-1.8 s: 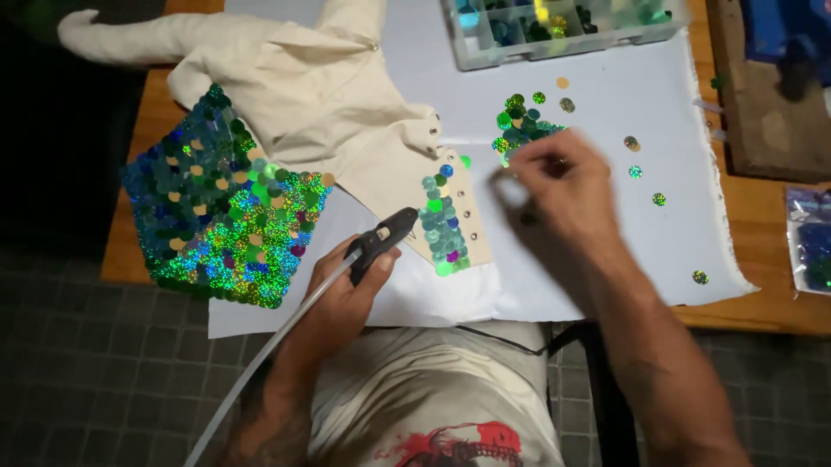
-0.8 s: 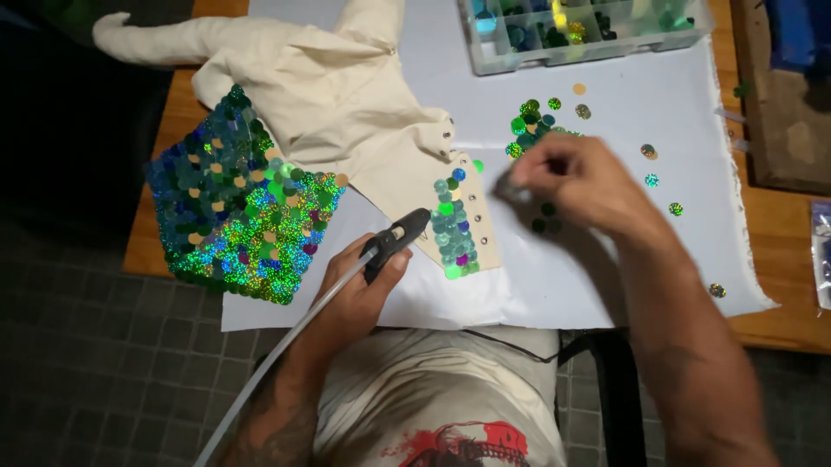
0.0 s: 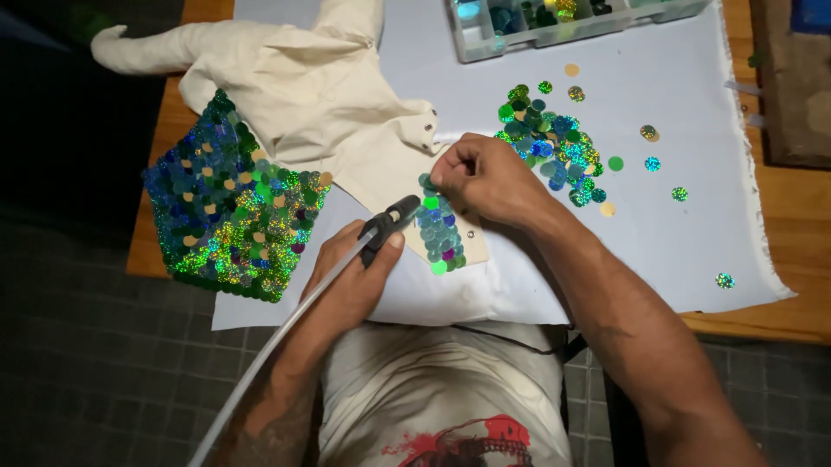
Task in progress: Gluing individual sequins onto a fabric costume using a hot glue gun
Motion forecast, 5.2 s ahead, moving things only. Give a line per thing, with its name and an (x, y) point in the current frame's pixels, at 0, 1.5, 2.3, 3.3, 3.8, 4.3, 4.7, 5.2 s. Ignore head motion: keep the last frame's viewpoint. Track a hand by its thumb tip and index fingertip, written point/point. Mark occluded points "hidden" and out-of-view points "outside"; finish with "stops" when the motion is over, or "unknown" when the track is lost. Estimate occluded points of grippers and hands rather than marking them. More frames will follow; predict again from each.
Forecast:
black hot glue gun: (388, 223) (380, 229) (369, 229) (365, 230) (368, 229) (373, 231) (374, 228) (385, 222)
teal round sequin: (427, 182) (425, 187) (414, 203) (413, 206) (413, 204) (413, 204) (413, 204) hidden
blue-green round sequin: hidden hidden hidden hidden hidden (549, 159) (505, 156) (426, 179)
left hand: (398, 235)/(384, 258) (384, 246)/(385, 257) (369, 241)/(387, 245) (366, 244)/(384, 245) (370, 243)/(389, 244) (376, 245)/(390, 246) (380, 242)/(389, 247) (391, 239)/(383, 250)
right hand: (437, 188)/(438, 190) (430, 191)/(431, 191) (418, 198)/(422, 196) (414, 206)/(442, 191) (478, 151)/(485, 140) (545, 178)/(551, 159) (509, 151)/(518, 152) (425, 174)/(444, 182)

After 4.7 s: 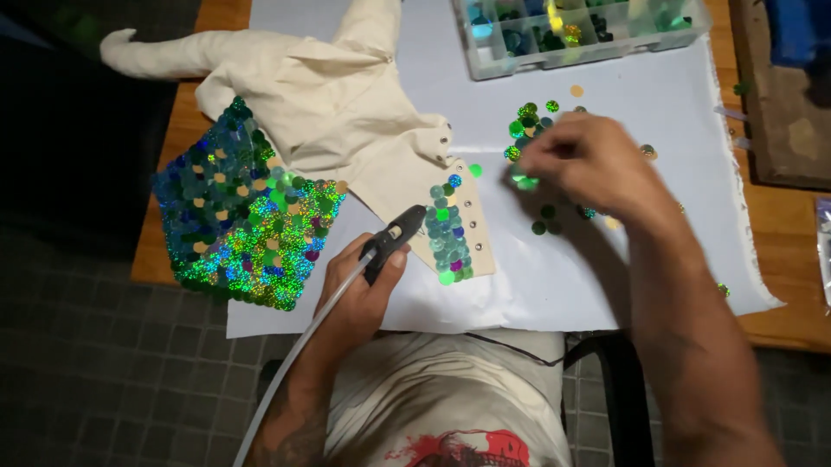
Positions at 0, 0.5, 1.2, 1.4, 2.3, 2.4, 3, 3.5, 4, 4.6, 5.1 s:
blue-green round sequin: (517, 170) (441, 190) (442, 193) (443, 195) (445, 198) (446, 199) (447, 204) (434, 205) (435, 202) (430, 204) (428, 205)
left hand: (401, 250)/(406, 255) (407, 247)/(397, 258) (412, 240)/(395, 265) (411, 244)/(396, 266) (413, 243)/(397, 266) (412, 242)/(397, 266) (415, 241)/(402, 265) (415, 235)/(406, 258) (401, 238)/(404, 252) stops
right hand: (521, 166)/(529, 167) (439, 185)/(457, 193) (445, 184)/(456, 196) (445, 187)/(456, 196) (446, 191)/(455, 202) (446, 195)/(458, 205) (449, 197)/(456, 207) (440, 197)/(445, 202) (433, 202)/(440, 208) (427, 198)/(439, 200) (430, 198)/(437, 198)

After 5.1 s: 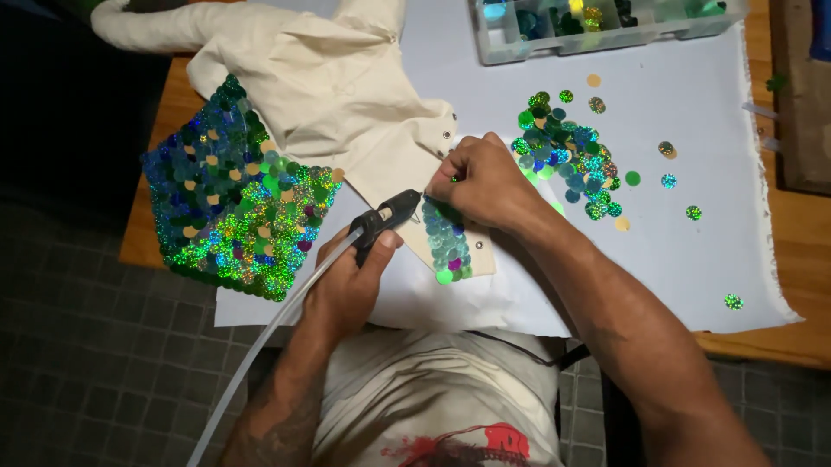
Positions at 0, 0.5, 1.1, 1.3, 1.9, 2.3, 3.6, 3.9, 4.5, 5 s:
black hot glue gun: (386, 218) (384, 218) (377, 219) (378, 216) (361, 219) (377, 217) (384, 237) (388, 238) (391, 238) (402, 213)
left hand: (390, 230)/(396, 241) (393, 231)/(395, 238) (379, 228)/(389, 234) (386, 223)/(396, 228) (361, 237)/(379, 237) (385, 238)/(391, 230) (395, 261)/(402, 249) (399, 263)/(404, 247) (401, 260)/(407, 242) (408, 244)/(389, 257)
right hand: (430, 189)/(438, 190) (426, 198)/(441, 192) (428, 199)/(441, 190) (427, 196)/(440, 192) (432, 182)/(439, 180) (439, 230)/(435, 210) (369, 336)/(345, 306) (376, 345)/(356, 332) (374, 337)/(352, 307) (364, 288)/(353, 256)

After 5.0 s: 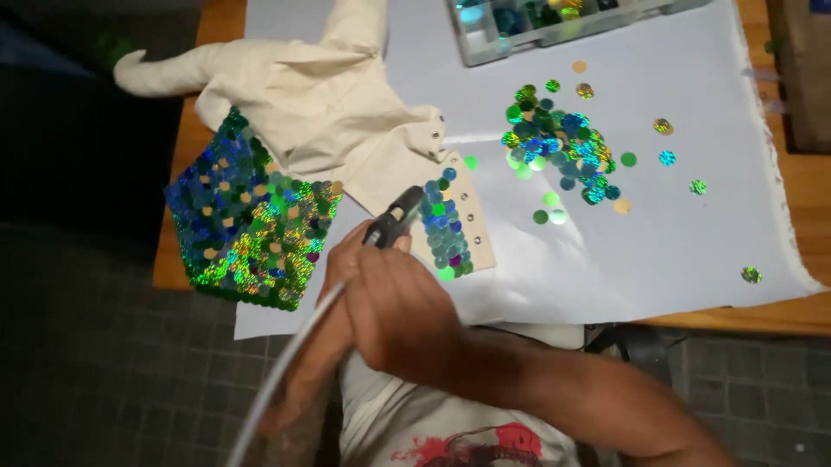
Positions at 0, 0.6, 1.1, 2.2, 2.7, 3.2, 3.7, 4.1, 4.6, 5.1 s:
black hot glue gun: (395, 217) (402, 205) (400, 212) (366, 230) (364, 229) stops
blue glittery sequin: hidden hidden hidden (567, 158) (573, 149) (413, 192) stops
left hand: (404, 245)/(385, 259) (417, 215)/(412, 231) (405, 218)/(412, 232) (383, 244)/(382, 235) (375, 245)/(379, 232) stops
right hand: (356, 288)/(346, 260) (367, 231)/(369, 244) (365, 245)/(369, 260) (566, 178)/(572, 159) (576, 145)/(588, 144) (422, 199)/(417, 192) (419, 192)/(415, 183) (440, 161)/(430, 157) (442, 195)/(418, 197) (453, 210)/(412, 193)

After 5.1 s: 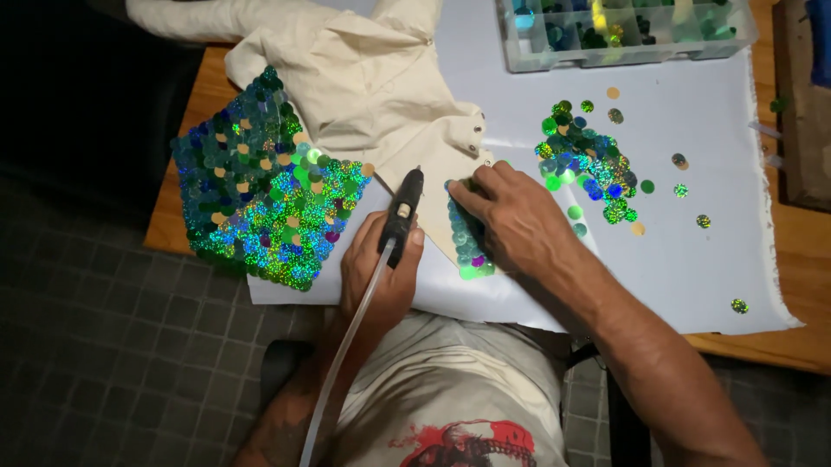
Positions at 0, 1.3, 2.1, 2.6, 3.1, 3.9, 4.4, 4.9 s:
black hot glue gun: (403, 214) (400, 214) (399, 211) (405, 193) (431, 168) (424, 170) (409, 176) (414, 181)
left hand: (418, 230)/(414, 222) (415, 231)/(412, 220) (416, 227)/(413, 218) (420, 208)/(419, 203) (445, 183)/(440, 179) (441, 185)/(437, 185) (427, 189)/(429, 187) (432, 198)/(428, 188)
right hand: (484, 209)/(446, 186) (454, 181)/(460, 168) (557, 193)/(552, 198) (487, 203)/(495, 196) (474, 226)/(468, 222) (527, 177)/(528, 174) (487, 176)/(508, 163) (486, 138)/(487, 131)

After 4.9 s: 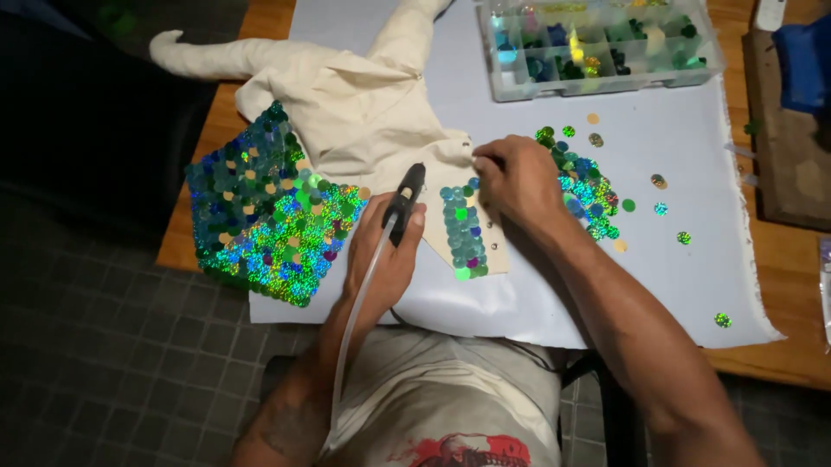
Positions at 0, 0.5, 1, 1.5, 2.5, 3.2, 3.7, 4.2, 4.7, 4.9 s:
black hot glue gun: (405, 200) (396, 228) (402, 238) (406, 238) (406, 237) (417, 277) (418, 278) (417, 271) (417, 276) (416, 278)
dark blue round sequin: hidden hidden hidden (567, 177) (593, 176) (628, 151) (612, 158) (609, 161) (604, 161) (602, 164)
left hand: (421, 215)/(419, 206) (408, 246)/(416, 239) (413, 255)/(418, 246) (417, 256)/(419, 251) (418, 251)/(419, 248) (423, 296)/(415, 292) (422, 292)/(399, 303) (419, 285)/(397, 293) (420, 290)/(404, 296) (419, 292)/(407, 295)
right hand: (475, 159)/(476, 153) (651, 178)/(646, 189) (589, 191)/(604, 191) (566, 184)/(574, 177) (596, 173)/(600, 173) (632, 151)/(633, 156) (616, 158)/(619, 164) (613, 158)/(618, 169) (608, 160)/(614, 168) (607, 162)/(614, 173)

